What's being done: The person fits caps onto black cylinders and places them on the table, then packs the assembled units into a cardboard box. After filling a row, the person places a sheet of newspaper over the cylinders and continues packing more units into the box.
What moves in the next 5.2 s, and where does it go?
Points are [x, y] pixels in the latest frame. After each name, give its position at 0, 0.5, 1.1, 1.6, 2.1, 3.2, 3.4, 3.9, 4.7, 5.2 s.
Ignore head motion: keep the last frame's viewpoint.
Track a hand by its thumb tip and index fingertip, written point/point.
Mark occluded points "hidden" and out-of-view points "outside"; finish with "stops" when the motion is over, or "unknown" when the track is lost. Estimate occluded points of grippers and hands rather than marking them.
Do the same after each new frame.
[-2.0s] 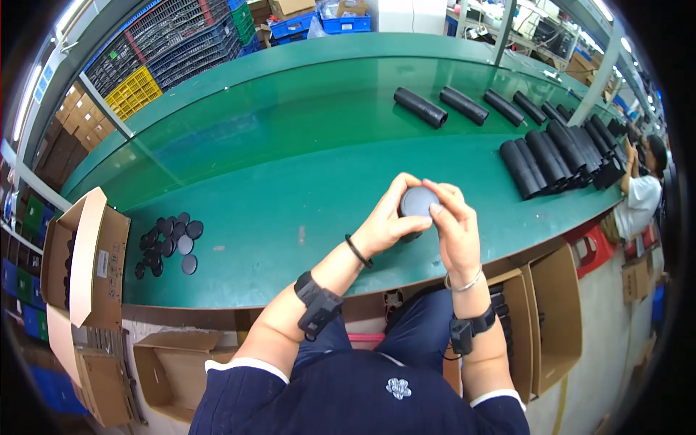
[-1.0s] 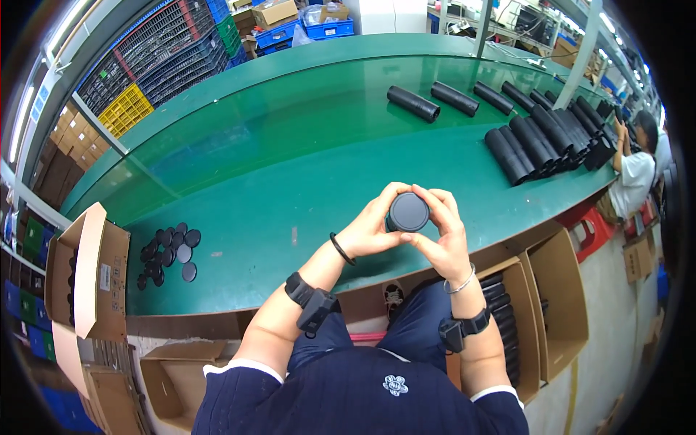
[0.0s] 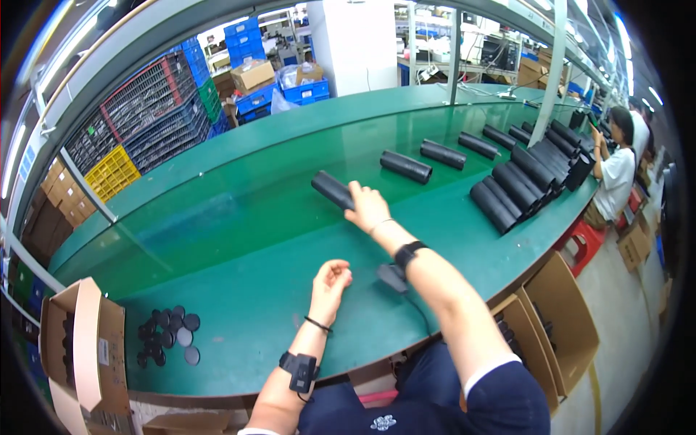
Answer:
cardboard box lined with newspaper: [524, 350] [524, 350] [500, 383] [505, 382] [508, 364] stops
left hand: [346, 271]/[346, 264] [363, 290]/[364, 281] [496, 370]/[500, 364] [506, 351]/[506, 352] [487, 331]/[486, 316] [498, 338]/[490, 322] [499, 335]/[486, 322] [509, 342]/[497, 342] [506, 343]/[496, 333] [507, 338]/[502, 345]
right hand: [350, 214]/[354, 190] [422, 256]/[418, 243] [458, 420]/[469, 412] [469, 408]/[466, 409] [503, 399]/[509, 398] [510, 382]/[511, 385] [515, 382]/[510, 382] [516, 371]/[509, 373] [518, 367]/[509, 368] [516, 370]/[504, 370]

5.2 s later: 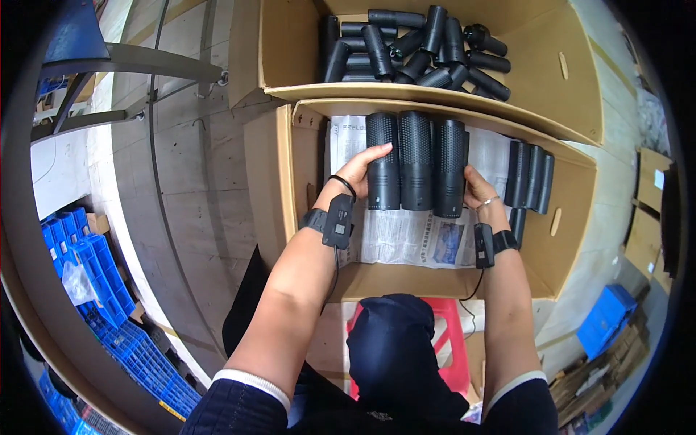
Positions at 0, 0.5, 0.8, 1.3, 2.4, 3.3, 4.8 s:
bunch of black cylinders: [416, 163] [411, 172] [418, 179] [508, 383] outside outside hidden
left hand: [388, 145]/[395, 152] [379, 156]/[390, 160] [387, 167]/[401, 172] [436, 328]/[467, 288] outside outside outside
right hand: [468, 168]/[447, 162] [462, 176]/[441, 171] [454, 186]/[436, 181] [549, 278]/[507, 255] outside outside/[144, 414] outside

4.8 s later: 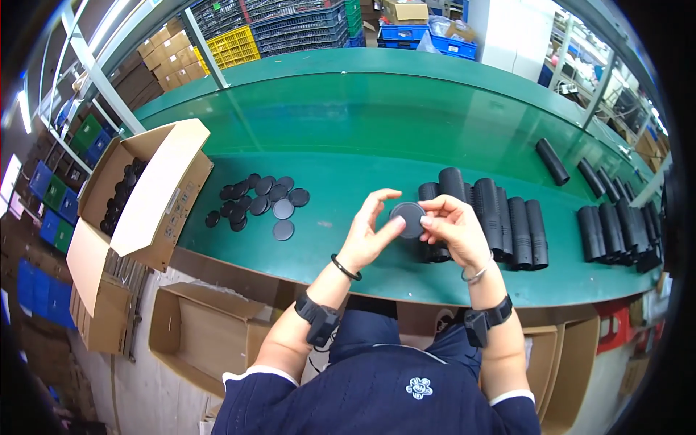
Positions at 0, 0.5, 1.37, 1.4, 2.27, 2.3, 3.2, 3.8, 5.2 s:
black cylinder: [409, 222] [404, 217] [427, 156] [444, 146] [495, 143] stops
black cylinder: [536, 234] [536, 234] [536, 234] [536, 234] [569, 234] [579, 229] [372, 229] [367, 233] [580, 226]
left hand: [401, 221]/[403, 198] [408, 214]/[406, 192] [374, 155]/[398, 147] [385, 157]/[404, 152] [439, 204]/[431, 178] [440, 203]/[432, 177] [390, 249]/[380, 202] [386, 255]/[374, 206] [398, 208]/[400, 205]
right hand: [425, 216]/[417, 204] [421, 206]/[414, 195] [429, 203]/[455, 150] [443, 186]/[467, 142] [562, 243]/[579, 224] [571, 236]/[590, 221] [395, 221]/[382, 204] [393, 217]/[379, 208] [574, 246]/[587, 229]

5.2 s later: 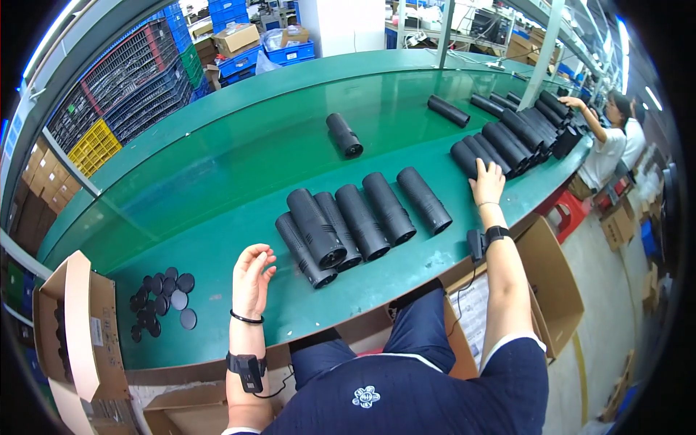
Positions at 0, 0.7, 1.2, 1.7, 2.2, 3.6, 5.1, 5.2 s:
black cylinder: [424, 200] [402, 203] [254, 283] [262, 291] [247, 297] [444, 169] [453, 170] [453, 170]
black cylinder: [389, 208] [389, 208] [389, 208] [389, 208] [389, 208] [389, 208] [233, 308] [230, 312]
left hand: [262, 255]/[265, 250] [289, 274]/[285, 243] [277, 297]/[247, 256] [283, 301]/[252, 266] [266, 312]/[235, 278] [271, 251]/[273, 241] [267, 302]/[249, 271] [262, 302]/[245, 274]
right hand: [471, 182]/[477, 159] [404, 218]/[407, 177] [268, 266]/[250, 253] [265, 276]/[251, 270] [260, 319]/[233, 275] [450, 186]/[458, 164] [263, 286]/[252, 274] [262, 289]/[251, 278]

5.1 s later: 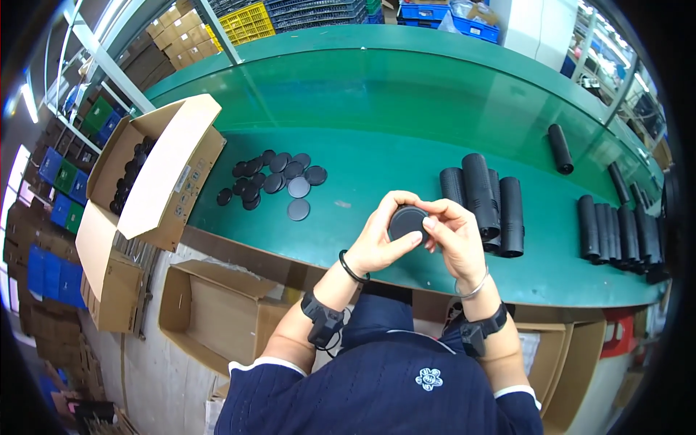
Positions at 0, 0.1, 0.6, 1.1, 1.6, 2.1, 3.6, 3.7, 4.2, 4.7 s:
black cylinder: [407, 224] [403, 226] [492, 211] [629, 233] [631, 232] hidden hidden hidden hidden hidden
black cylinder: [480, 196] [480, 196] [480, 196] [480, 196] [489, 198] [435, 221] [597, 225] [597, 225] [597, 225] hidden
black cylinder: [452, 192] [452, 192] [452, 192] [452, 192] [452, 192] [452, 192] [478, 210] [480, 224] [478, 236] [582, 223]
left hand: [421, 236]/[417, 198] [415, 234]/[411, 198] [380, 191]/[427, 171] [468, 184]/[462, 174] [489, 185]/[465, 145] [431, 246]/[440, 192] [468, 234]/[483, 186] [464, 248]/[481, 199] [459, 237]/[482, 205] [503, 210]/[487, 168]
right hand: [425, 220]/[419, 203] [422, 222]/[415, 205] [480, 253]/[510, 208] [618, 247]/[631, 232] [533, 212]/[535, 198] [456, 219]/[445, 195] [569, 213]/[562, 206] [521, 222]/[507, 207] [467, 270]/[493, 217] [575, 239]/[589, 216]

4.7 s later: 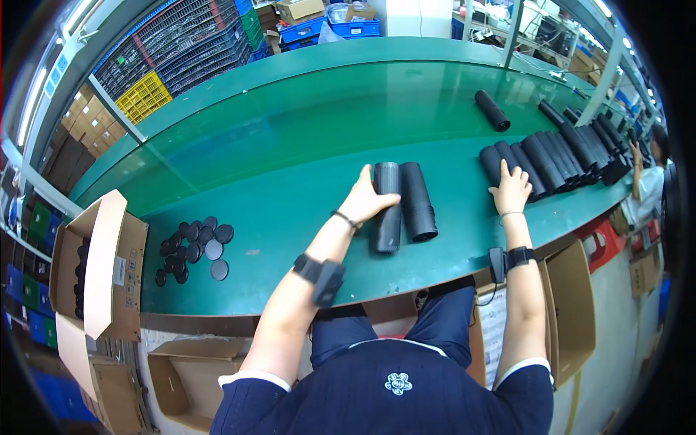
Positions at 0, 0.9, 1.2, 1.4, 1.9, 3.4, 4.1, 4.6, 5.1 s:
cardboard box lined with newspaper: [502, 324] [502, 324] [502, 324] [502, 324] [502, 324] [495, 342] [487, 344] [489, 343] [477, 346]
black cylinder: [387, 208] [405, 214] [525, 152] [522, 152] [528, 158] hidden hidden hidden hidden
black cylinder: [418, 201] [418, 201] [415, 201] [411, 207] [416, 240] hidden hidden hidden hidden
left hand: [398, 199]/[371, 164] [358, 200]/[400, 178] [423, 186]/[380, 156] [419, 202]/[401, 162] [423, 261]/[423, 217] [515, 310]/[516, 307] [502, 301]/[502, 299] [522, 317]/[521, 317] [516, 316]/[514, 319]
right hand: [498, 187]/[503, 159] [408, 252]/[425, 187] [524, 173]/[534, 149] [511, 171]/[521, 150] [434, 235]/[424, 215] [474, 384]/[487, 377] [465, 385]/[469, 383] [469, 385]/[474, 384] [461, 393]/[463, 392]

